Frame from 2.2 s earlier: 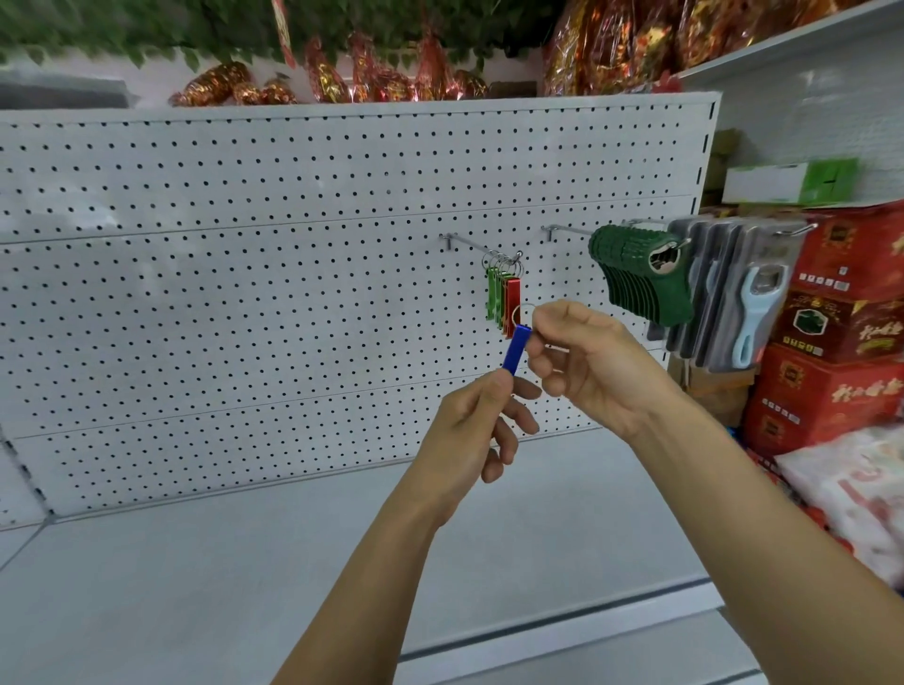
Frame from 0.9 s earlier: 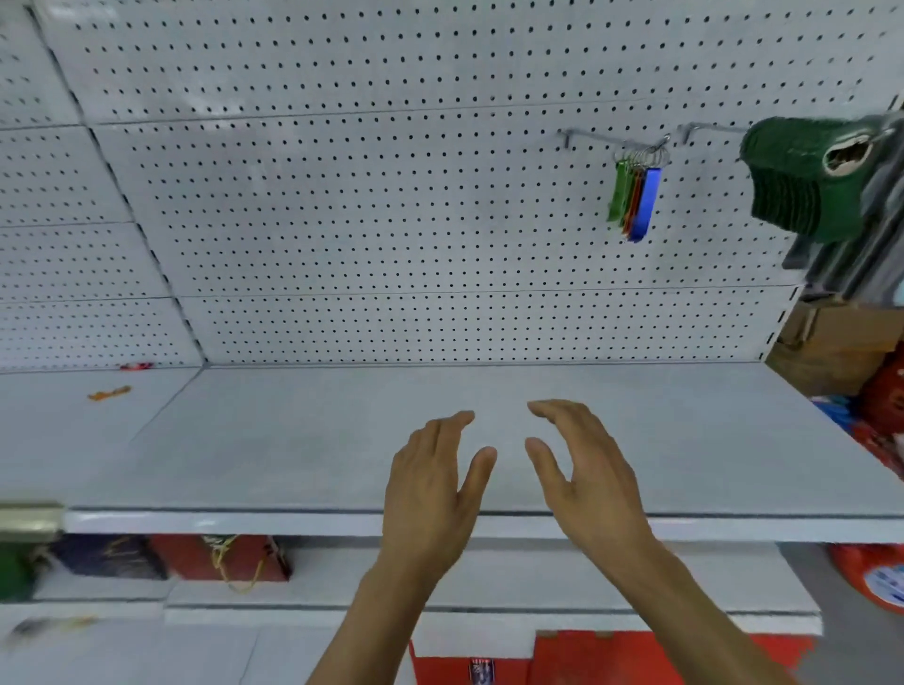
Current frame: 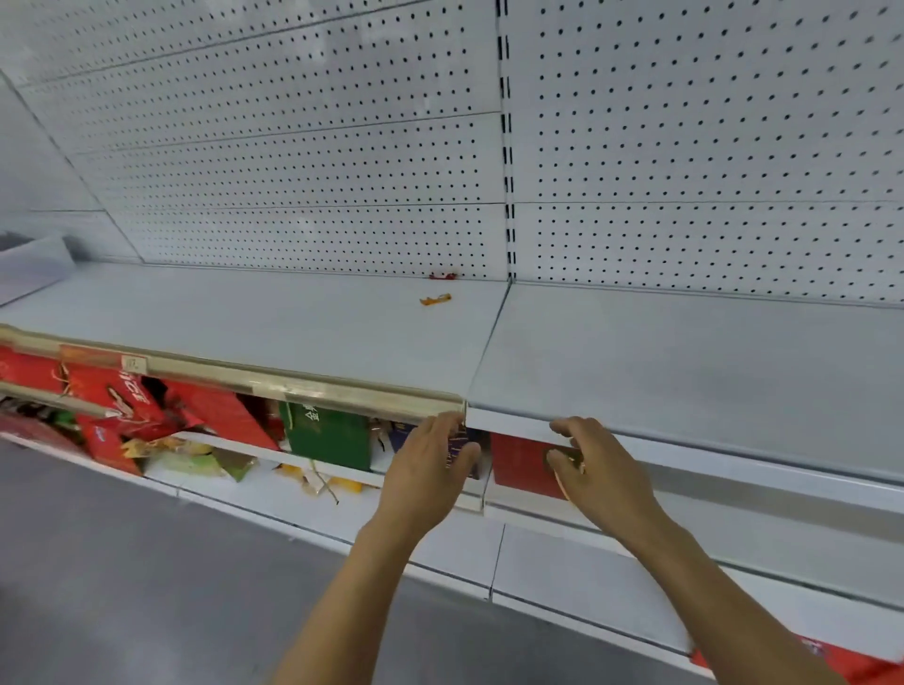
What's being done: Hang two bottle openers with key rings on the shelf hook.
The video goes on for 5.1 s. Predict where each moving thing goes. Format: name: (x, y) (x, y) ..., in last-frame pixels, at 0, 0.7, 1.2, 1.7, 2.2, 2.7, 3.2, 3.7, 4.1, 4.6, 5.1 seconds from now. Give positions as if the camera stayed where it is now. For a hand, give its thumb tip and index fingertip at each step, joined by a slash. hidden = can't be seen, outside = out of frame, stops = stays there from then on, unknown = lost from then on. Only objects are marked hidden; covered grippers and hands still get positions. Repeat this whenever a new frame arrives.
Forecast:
gold key-ring bottle opener: (435, 299) (435, 299) (433, 300) (443, 306) (491, 295) (742, 436) outside outside outside outside outside
red key-ring bottle opener: (444, 275) (444, 275) (440, 276) (398, 278) (474, 315) (615, 386) outside outside outside outside outside
left hand: (473, 442)/(462, 415) (409, 297)/(407, 290) (422, 274)/(425, 274) (407, 268)/(406, 276) (478, 276)/(482, 272) (736, 405)/(745, 419) outside outside outside outside outside
right hand: (551, 448)/(551, 421) (446, 302)/(446, 287) (438, 294)/(440, 288) (448, 302)/(449, 311) (495, 297)/(489, 303) (795, 407)/(781, 417) outside outside outside outside outside

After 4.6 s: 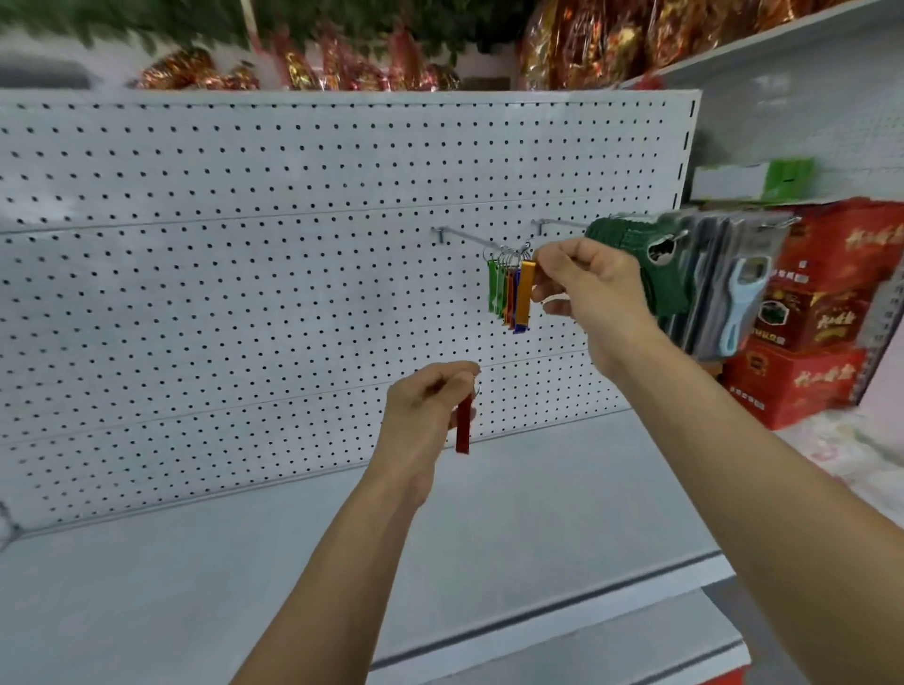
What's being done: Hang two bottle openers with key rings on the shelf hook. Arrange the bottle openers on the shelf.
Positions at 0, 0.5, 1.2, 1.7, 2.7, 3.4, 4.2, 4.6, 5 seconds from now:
red key-ring bottle opener: (463, 424) (481, 378) (528, 319) (527, 293) (516, 301) (509, 298) stops
bunch of dark green bottle openers: (647, 263) (647, 263) (647, 263) (647, 263) (647, 263) (647, 263) (645, 266) (632, 266) (621, 261)
left hand: (466, 379)/(482, 376) (467, 334)/(476, 324) (502, 266)/(505, 237) (479, 315)/(503, 239) (457, 303)/(494, 232) (483, 259)/(494, 236) (654, 215)/(641, 207) (648, 223)/(629, 214) (649, 258)/(623, 211)
right hand: (543, 253)/(534, 258) (536, 263)/(536, 269) (542, 273)/(534, 284) (540, 250)/(531, 262) (525, 259)/(517, 269) (570, 280)/(562, 276) (651, 286)/(659, 239) (638, 286)/(645, 250) (629, 281)/(631, 260)

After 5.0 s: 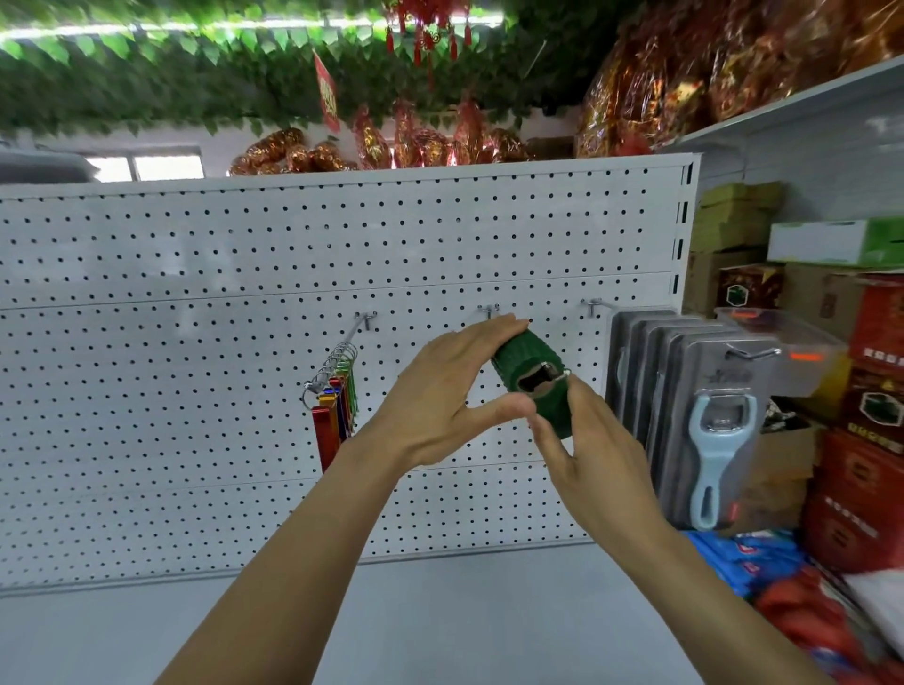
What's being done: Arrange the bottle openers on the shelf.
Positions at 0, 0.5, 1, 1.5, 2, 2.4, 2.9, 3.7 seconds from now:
bunch of dark green bottle openers: (535, 380) (535, 378) (512, 371) stops
bunch of packaged light blue openers: (695, 421) (695, 421) (695, 421) (693, 418) (674, 408) (666, 405) (671, 409) (685, 410)
left hand: (535, 393)/(524, 318) (530, 374)/(519, 316) (711, 381)/(697, 289) (711, 394)/(705, 299) (674, 367)/(673, 299) (675, 364)/(674, 294) (675, 365)/(681, 301) (702, 383)/(690, 304)
right hand: (531, 414)/(541, 382) (533, 412)/(542, 386) (758, 417)/(787, 363) (762, 370)/(741, 308) (733, 356)/(713, 306) (724, 354)/(714, 300) (736, 362)/(731, 306) (757, 378)/(760, 304)

